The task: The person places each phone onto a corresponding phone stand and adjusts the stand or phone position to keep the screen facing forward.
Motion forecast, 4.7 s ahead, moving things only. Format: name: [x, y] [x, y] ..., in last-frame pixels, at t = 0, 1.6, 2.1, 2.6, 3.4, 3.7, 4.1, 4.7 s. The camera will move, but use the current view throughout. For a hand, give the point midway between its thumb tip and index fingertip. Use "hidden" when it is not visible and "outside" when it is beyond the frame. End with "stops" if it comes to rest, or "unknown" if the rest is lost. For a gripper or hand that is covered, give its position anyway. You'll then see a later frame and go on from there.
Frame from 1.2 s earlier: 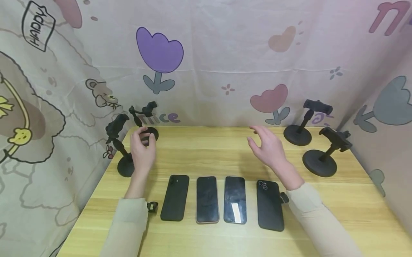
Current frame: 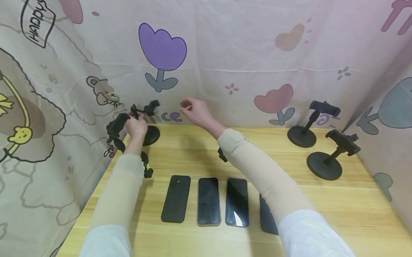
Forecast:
black phone stand with round base: [146, 124] [182, 127] [204, 127] [218, 129] stops
left hand: [131, 112] [168, 111] [192, 111] [211, 112] [203, 113] [203, 117] [206, 121] [205, 120]
right hand: [176, 106] [183, 111] [205, 113] [222, 119] [223, 121] [223, 121] [223, 121] [226, 127]

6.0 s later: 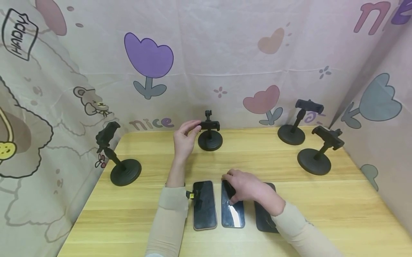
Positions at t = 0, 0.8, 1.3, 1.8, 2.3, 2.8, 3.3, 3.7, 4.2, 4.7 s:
black-screen phone with blue edge: [232, 203] [232, 196] [233, 175] [230, 153] [233, 141] [234, 139] [234, 140] [235, 140] [232, 137] [230, 130]
left hand: [196, 124] [196, 124] [196, 124] [196, 124] [194, 122] [201, 120] [220, 134] [224, 139] [219, 136] [214, 130]
right hand: [223, 193] [223, 183] [229, 158] [233, 138] [241, 126] [242, 125] [242, 125] [241, 126] [240, 123] [233, 127]

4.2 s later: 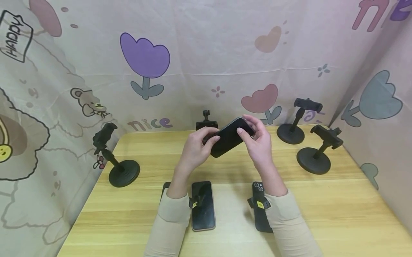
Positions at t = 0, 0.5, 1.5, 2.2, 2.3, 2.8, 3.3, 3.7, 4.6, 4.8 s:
black phone stand with round base: [207, 124] [207, 124] [207, 124] [207, 124] [207, 124] [207, 124] [209, 132] [206, 135] [202, 138] [201, 136]
black-screen phone with blue edge: [230, 137] [227, 130] [227, 134] [226, 130] [227, 129] [229, 127] [231, 126] [231, 121] [218, 104] [215, 102]
left hand: [216, 136] [212, 130] [215, 137] [214, 133] [215, 132] [197, 117] [195, 123] stops
right hand: [238, 122] [231, 127] [231, 129] [228, 133] [228, 133] [231, 131] [232, 130] [232, 126] [217, 109] [213, 107]

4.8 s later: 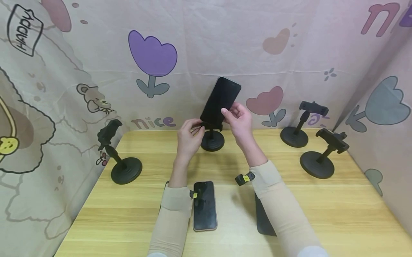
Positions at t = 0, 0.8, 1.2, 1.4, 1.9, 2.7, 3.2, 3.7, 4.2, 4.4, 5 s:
black-screen phone with blue edge: [221, 102] [218, 105] [218, 104] [218, 104] [217, 104] [216, 105] [215, 106] [213, 107] [210, 109] stops
right hand: [219, 107] [216, 110] [217, 110] [217, 110] [216, 111] [216, 111] [215, 111] [213, 112] [210, 110] [210, 107] [212, 101]

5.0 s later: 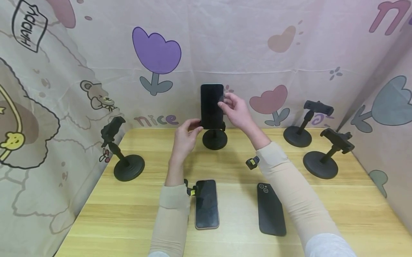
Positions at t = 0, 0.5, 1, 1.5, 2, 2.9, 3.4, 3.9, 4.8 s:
black-screen phone with blue edge: [212, 106] [213, 107] [212, 108] [213, 110] [213, 111] [213, 113] [213, 114] [213, 115] [212, 118]
right hand: [215, 99] [216, 100] [216, 102] [215, 103] [216, 104] [215, 106] [214, 107] [215, 108] [215, 111]

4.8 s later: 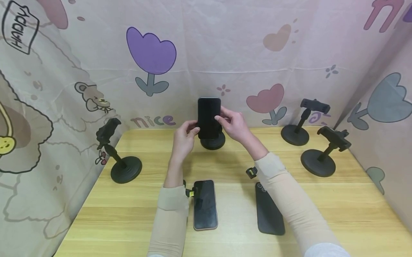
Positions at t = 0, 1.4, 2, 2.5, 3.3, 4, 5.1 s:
black phone stand with round base: [115, 154] [115, 154] [115, 154] [115, 154] [115, 154] [115, 154] [134, 147]
left hand: [193, 125] [194, 123] [194, 123] [193, 123] [139, 119] [91, 137] [116, 136]
right hand: [212, 111] [212, 112] [218, 118] [217, 125] stops

